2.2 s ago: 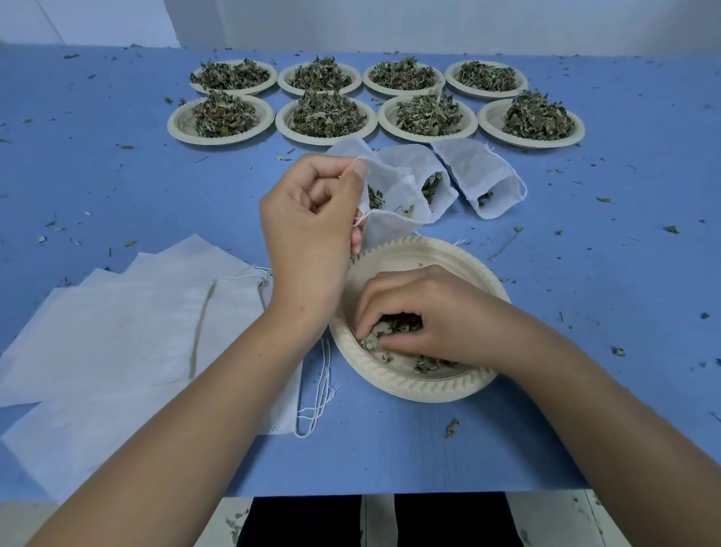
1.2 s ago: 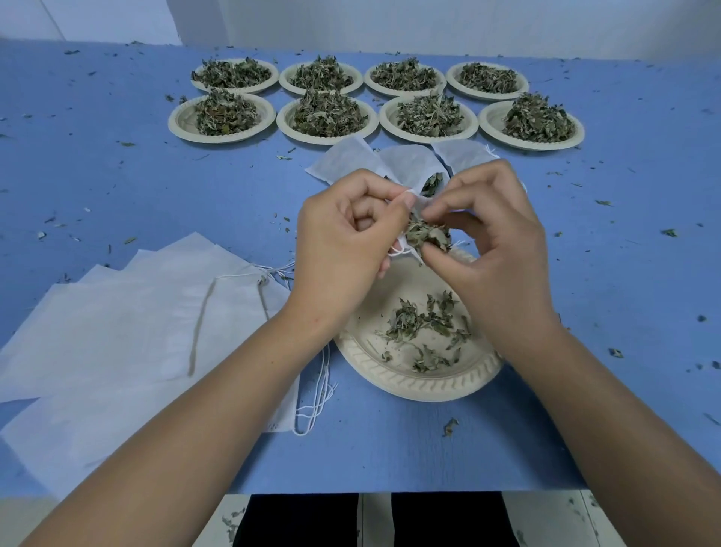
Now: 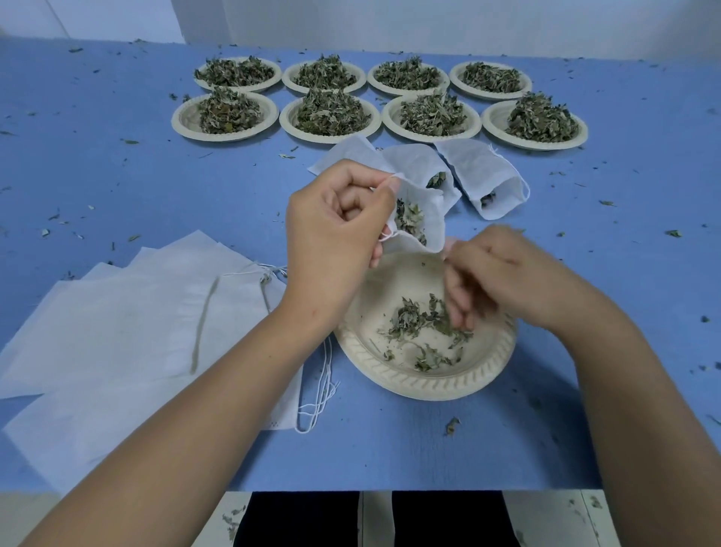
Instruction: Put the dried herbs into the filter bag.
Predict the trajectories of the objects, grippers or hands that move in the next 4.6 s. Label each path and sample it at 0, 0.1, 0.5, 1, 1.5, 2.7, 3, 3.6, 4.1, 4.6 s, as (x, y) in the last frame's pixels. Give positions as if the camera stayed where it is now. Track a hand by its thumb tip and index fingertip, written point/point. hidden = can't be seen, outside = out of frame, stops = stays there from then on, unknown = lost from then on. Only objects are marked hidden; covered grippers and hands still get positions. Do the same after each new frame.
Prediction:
white drawstring filter bag: (415, 217) (417, 217) (414, 215) (410, 220) (412, 213) (414, 226) (411, 234) (410, 236) (411, 214) (419, 217)
clump of dried herbs: (422, 323) (393, 319) (371, 312) (381, 315) (381, 315) (446, 215) (443, 233) hidden hidden hidden
left hand: (388, 180)/(393, 195) (391, 183)/(394, 197) (387, 182)/(391, 195) (389, 182)/(391, 194) (380, 176)/(384, 191) (407, 193)/(408, 207) (415, 202)/(416, 216) (412, 199)/(412, 213) (403, 190)/(406, 204) (407, 195)/(410, 208)
right hand: (433, 245)/(459, 311) (417, 255)/(427, 313) (406, 270)/(403, 328) (419, 255)/(447, 333) (407, 347)/(376, 286) (437, 217)/(447, 198) (418, 237)/(413, 222) (420, 241)/(404, 245) (416, 224)/(404, 232) (408, 260)/(393, 265)

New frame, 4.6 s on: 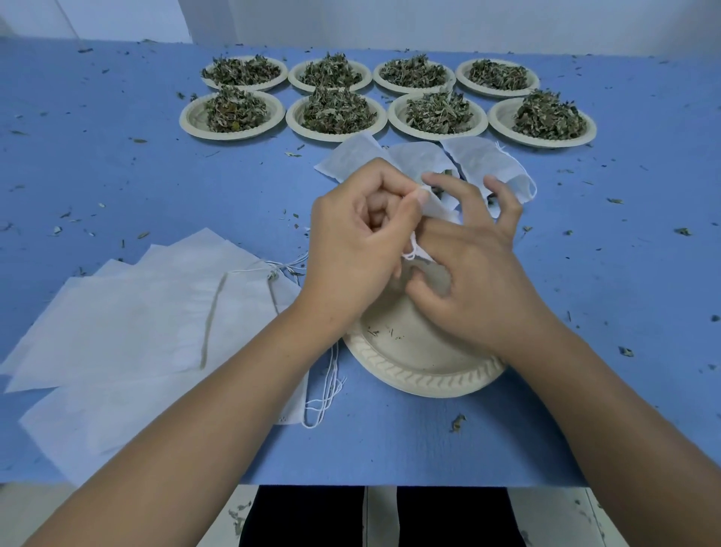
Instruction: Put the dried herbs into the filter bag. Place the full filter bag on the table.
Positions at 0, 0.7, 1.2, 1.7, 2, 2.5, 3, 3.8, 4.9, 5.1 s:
white drawstring filter bag: (426, 214) (404, 184) (295, 155) (328, 169) (339, 177) (323, 152) stops
white drawstring filter bag: (166, 318) (166, 318) (166, 318) (166, 318) (166, 318) (166, 318) (166, 318) (166, 318) (131, 315) (130, 316)
paper plate of dried herbs: (542, 123) (542, 123) (542, 123) (542, 123) (542, 123) (556, 115) (575, 122) (455, 262) (430, 310) (431, 316)
left hand: (414, 192)/(417, 205) (377, 155)/(386, 161) (325, 180)/(322, 192) (317, 183)/(318, 192) (338, 149)/(322, 149) (556, 107)/(533, 115) (566, 108)/(546, 112) (379, 227)/(377, 244) (191, 287)/(210, 292) (204, 245)/(224, 253)
right hand: (414, 257)/(400, 262) (421, 259)/(383, 208) (442, 256)/(406, 243) (449, 249)/(425, 262) (454, 235)/(426, 242) (559, 150)/(551, 128) (560, 145)/(545, 147) (432, 325)/(415, 302) (387, 385)/(398, 366) (383, 386)/(391, 366)

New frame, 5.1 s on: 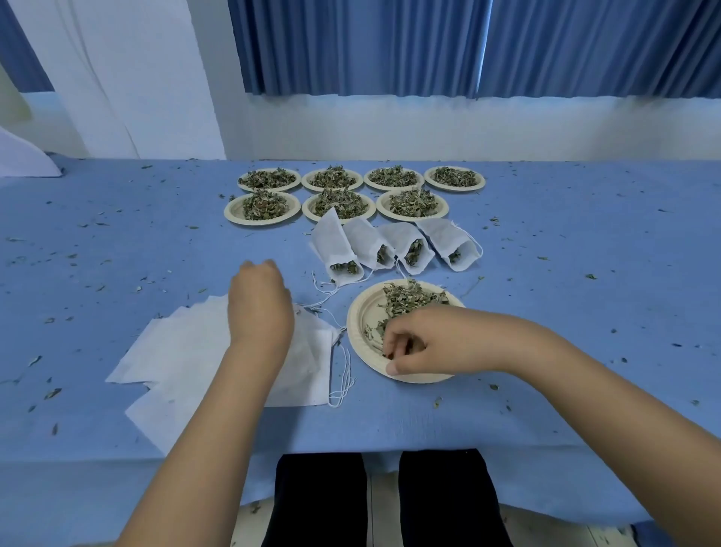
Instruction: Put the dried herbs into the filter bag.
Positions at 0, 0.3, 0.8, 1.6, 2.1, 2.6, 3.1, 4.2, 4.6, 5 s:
white drawstring filter bag: (212, 333) (361, 297) (379, 262) (372, 247) (380, 249) (382, 242) (338, 242) (328, 274) (328, 268) (392, 261)
clump of dried herbs: hidden hidden hidden hidden hidden hidden (418, 294) (410, 266) (401, 265) (399, 265)
left hand: (259, 288)/(272, 293) (367, 237)/(376, 243) (400, 228)/(404, 237) (397, 260)/(400, 258) (397, 251)/(401, 250) (382, 249)/(385, 247) (361, 255)/(368, 257) (382, 262)/(386, 265) (386, 257)/(387, 261) (386, 251)/(387, 257)
right hand: (382, 367)/(386, 360) (370, 262)/(380, 263) (390, 247)/(397, 248) (408, 247)/(406, 246) (408, 252)/(410, 244) (412, 255)/(416, 247) (402, 306)/(395, 295) (401, 274)/(406, 264) (396, 282)/(400, 250) (408, 253)/(404, 258)

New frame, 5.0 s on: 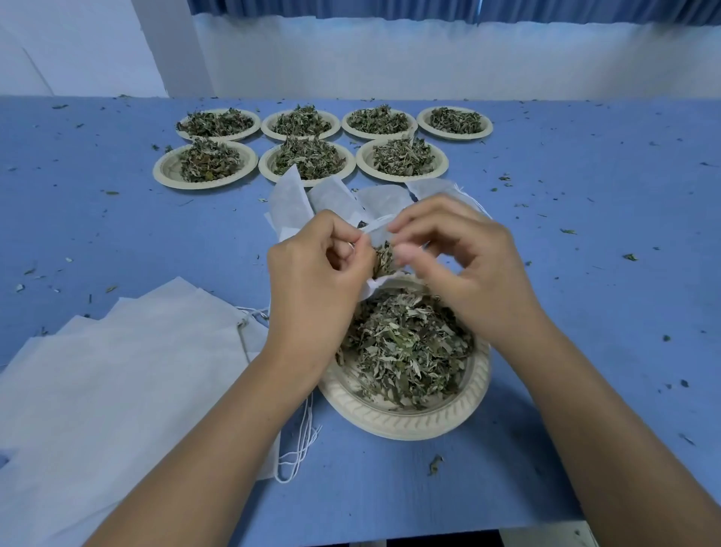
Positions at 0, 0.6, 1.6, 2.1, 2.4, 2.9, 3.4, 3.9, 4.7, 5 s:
white drawstring filter bag: (375, 242) (375, 238) (375, 239) (380, 245) (380, 270) (384, 273) (380, 278) (379, 251) (377, 237) (369, 232)
clump of dried herbs: hidden hidden (416, 320) (431, 259) (411, 239) (404, 258) (406, 272) (385, 251) hidden hidden
left hand: (363, 238)/(366, 247) (353, 225)/(356, 237) (355, 227)/(356, 239) (363, 239)/(368, 249) (379, 240)/(376, 255) (376, 235)/(377, 246) (376, 237)/(377, 247) (365, 223)/(365, 240) (348, 214)/(353, 230) (336, 208)/(343, 223)
right hand: (397, 243)/(390, 250) (378, 292)/(389, 326) (397, 355)/(389, 323) (430, 259)/(427, 237) (411, 238)/(418, 220) (394, 254)/(393, 244) (386, 271)/(381, 268) (413, 234)/(396, 254) (452, 223)/(427, 268) (375, 360)/(360, 339)

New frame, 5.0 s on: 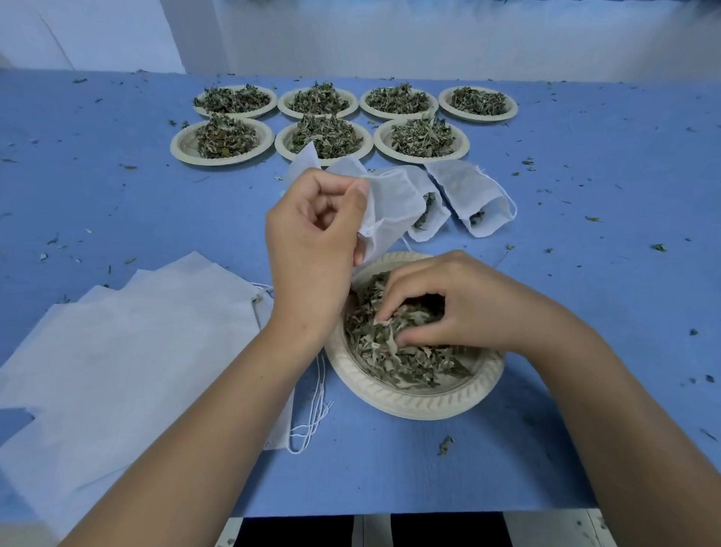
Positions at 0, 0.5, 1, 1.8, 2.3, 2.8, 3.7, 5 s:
white drawstring filter bag: (389, 209) (398, 234) (402, 257) (404, 246) (416, 242) (397, 220) (406, 233) (407, 267)
clump of dried herbs: (408, 319) (440, 226) (420, 244) (406, 235) hidden hidden hidden hidden
clump of dried herbs: hidden hidden hidden hidden hidden hidden (452, 234) (419, 267)
left hand: (355, 183)/(362, 199) (387, 208)/(389, 223) (398, 208)/(397, 226) (394, 203)/(391, 221) (408, 211)/(406, 226) (371, 189)/(374, 208) (392, 213)/(394, 227) (398, 217)/(397, 229)
right hand: (389, 341)/(374, 319) (433, 233)/(437, 215) (411, 250)/(405, 234) (452, 211)/(417, 252) (418, 233)/(384, 273) (409, 284)/(415, 286) (454, 225)/(459, 205) (411, 246)/(404, 245)

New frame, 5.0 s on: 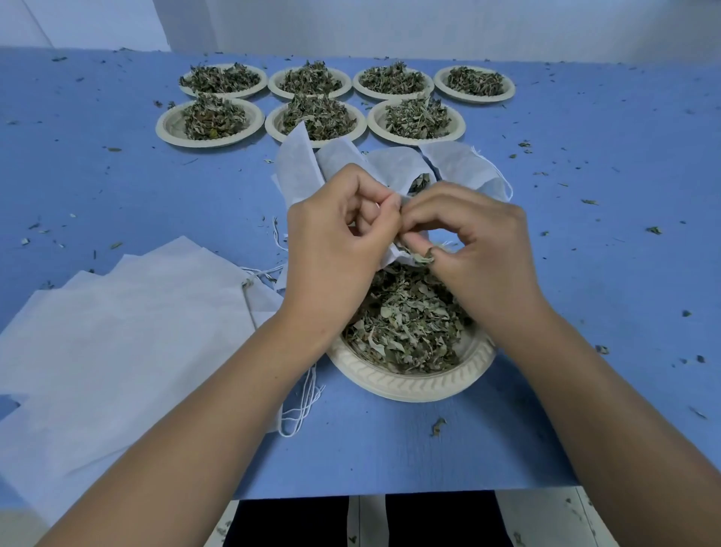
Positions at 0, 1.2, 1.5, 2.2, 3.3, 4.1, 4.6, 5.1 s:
white drawstring filter bag: (400, 248) (380, 197) (379, 193) (389, 208) (401, 248) (390, 205) (380, 197) (375, 188)
clump of dried herbs: hidden hidden (399, 273) (434, 222) (418, 239) (389, 217) hidden hidden
left hand: (390, 196)/(389, 209) (347, 163)/(351, 179) (346, 161)/(349, 177) (371, 191)/(371, 207) (401, 199)/(400, 211) (367, 178)/(368, 193) (348, 164)/(350, 178) (335, 155)/(340, 169)
right hand: (404, 227)/(397, 226) (411, 217)/(433, 285) (381, 298)/(377, 266) (426, 215)/(433, 185) (422, 224)/(408, 224) (395, 237)/(414, 227) (434, 196)/(434, 224) (352, 346)/(344, 324)

